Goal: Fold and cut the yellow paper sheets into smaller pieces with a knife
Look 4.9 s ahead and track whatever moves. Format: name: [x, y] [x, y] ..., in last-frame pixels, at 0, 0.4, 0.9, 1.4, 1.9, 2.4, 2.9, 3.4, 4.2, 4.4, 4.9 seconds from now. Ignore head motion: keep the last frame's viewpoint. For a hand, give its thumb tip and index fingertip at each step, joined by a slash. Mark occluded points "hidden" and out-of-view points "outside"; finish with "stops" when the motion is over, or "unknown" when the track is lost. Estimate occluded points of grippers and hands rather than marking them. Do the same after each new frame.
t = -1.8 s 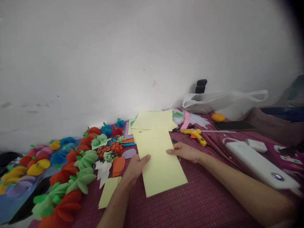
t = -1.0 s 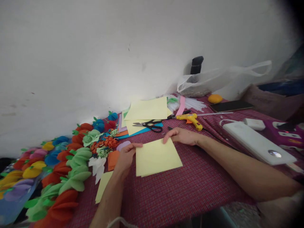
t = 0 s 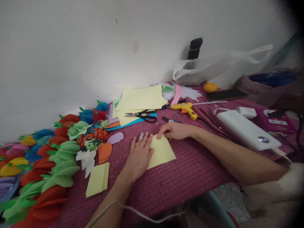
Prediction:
left hand: [152, 149]/[153, 136] [153, 149]/[153, 136] [152, 149]/[153, 137] [151, 149]/[154, 137] [168, 159]/[164, 140] [166, 159]/[154, 139] unknown
right hand: [165, 136]/[158, 139] [164, 136]/[160, 140] [164, 136]/[160, 140] [164, 139]/[162, 142] [164, 140]/[161, 143] [165, 140]/[161, 143] [158, 139]/[156, 138] [158, 145]/[160, 139] [167, 152]/[167, 140] [169, 153]/[167, 140] [173, 157]/[166, 139]

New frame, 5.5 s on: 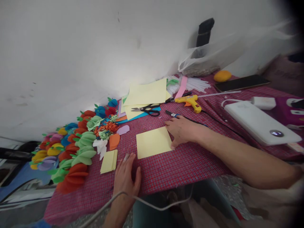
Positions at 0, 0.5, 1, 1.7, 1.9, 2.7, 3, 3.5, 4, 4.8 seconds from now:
large folded yellow paper sheet: [154, 142] [154, 142] [155, 142] [155, 143] [155, 143] [143, 124] [140, 119] [145, 121] [143, 123] [141, 121]
left hand: [138, 169]/[136, 156] [153, 139]/[150, 128] [161, 144]/[155, 130] unknown
right hand: [171, 148]/[167, 132] [173, 148]/[167, 131] [163, 124]/[160, 120] [160, 128]/[161, 128] [160, 126]/[163, 130] [155, 110]/[155, 106] [155, 115]/[153, 115] [156, 115]/[162, 121] [155, 117]/[162, 125] [152, 125]/[157, 129]

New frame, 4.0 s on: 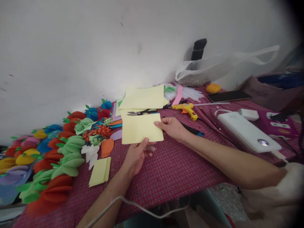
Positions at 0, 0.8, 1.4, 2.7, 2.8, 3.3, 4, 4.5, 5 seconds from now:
large folded yellow paper sheet: [142, 129] [140, 126] [140, 127] [148, 157] [150, 173] [149, 176] [149, 176] [149, 172] [148, 137]
left hand: [149, 139]/[152, 139] [147, 138]/[152, 142] [146, 138]/[150, 141] [122, 131]/[131, 129] [140, 145]/[146, 140] [156, 155]/[152, 156] [148, 142]/[148, 151] [149, 147]/[151, 153] [139, 141]/[141, 137]
right hand: [156, 123]/[161, 130] [153, 131]/[157, 135] [153, 131]/[158, 136] [164, 149]/[162, 151] [164, 159]/[162, 160] [162, 165]/[166, 164] [163, 163]/[165, 163] [163, 159]/[166, 160] [162, 134]/[169, 135]

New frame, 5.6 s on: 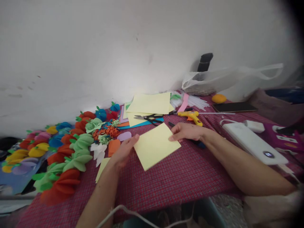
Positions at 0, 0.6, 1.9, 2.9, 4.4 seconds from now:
large folded yellow paper sheet: [156, 146] [155, 179] [155, 178] [158, 177] [170, 153]
left hand: [139, 136]/[146, 139] [156, 152]/[157, 160] [159, 157]/[159, 159] [161, 156]/[159, 161] [152, 150]/[154, 160]
right hand: [171, 141]/[175, 143] [169, 165]/[171, 165] [169, 164]/[170, 164] [158, 152]/[163, 154] [171, 135]/[173, 134]

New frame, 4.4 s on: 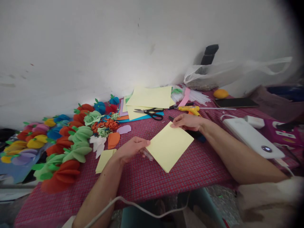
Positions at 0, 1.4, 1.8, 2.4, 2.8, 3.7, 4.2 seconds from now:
large folded yellow paper sheet: [170, 146] [154, 139] [154, 161] stops
left hand: [152, 142]/[154, 152] [140, 140]/[138, 139] [136, 148]/[137, 138] [164, 165]/[168, 151] [172, 177]/[168, 151] [138, 137]/[138, 125] [165, 160]/[165, 146]
right hand: [172, 128]/[173, 128] [168, 132]/[171, 133] [170, 164]/[176, 169] [182, 162]/[171, 160] [181, 166]/[170, 162] [192, 167]/[176, 161] [172, 158]/[162, 154]

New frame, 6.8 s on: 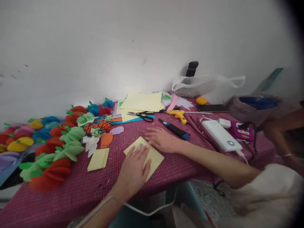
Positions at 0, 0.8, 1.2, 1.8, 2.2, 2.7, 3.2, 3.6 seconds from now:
large folded yellow paper sheet: [143, 158] [143, 158] [143, 157] [151, 159] [158, 153] stops
left hand: [151, 161]/[152, 149] [148, 156]/[141, 140] [149, 185]/[143, 162] [147, 177]/[146, 158] [164, 170]/[167, 151] [163, 163]/[167, 149] [163, 162]/[169, 151] [167, 172]/[170, 150]
right hand: [150, 142]/[145, 139] [174, 158]/[167, 155] [151, 146]/[152, 149] [157, 148]/[160, 152] [168, 141]/[168, 145] [175, 130]/[173, 124] [181, 146]/[177, 142] [174, 155]/[175, 159]

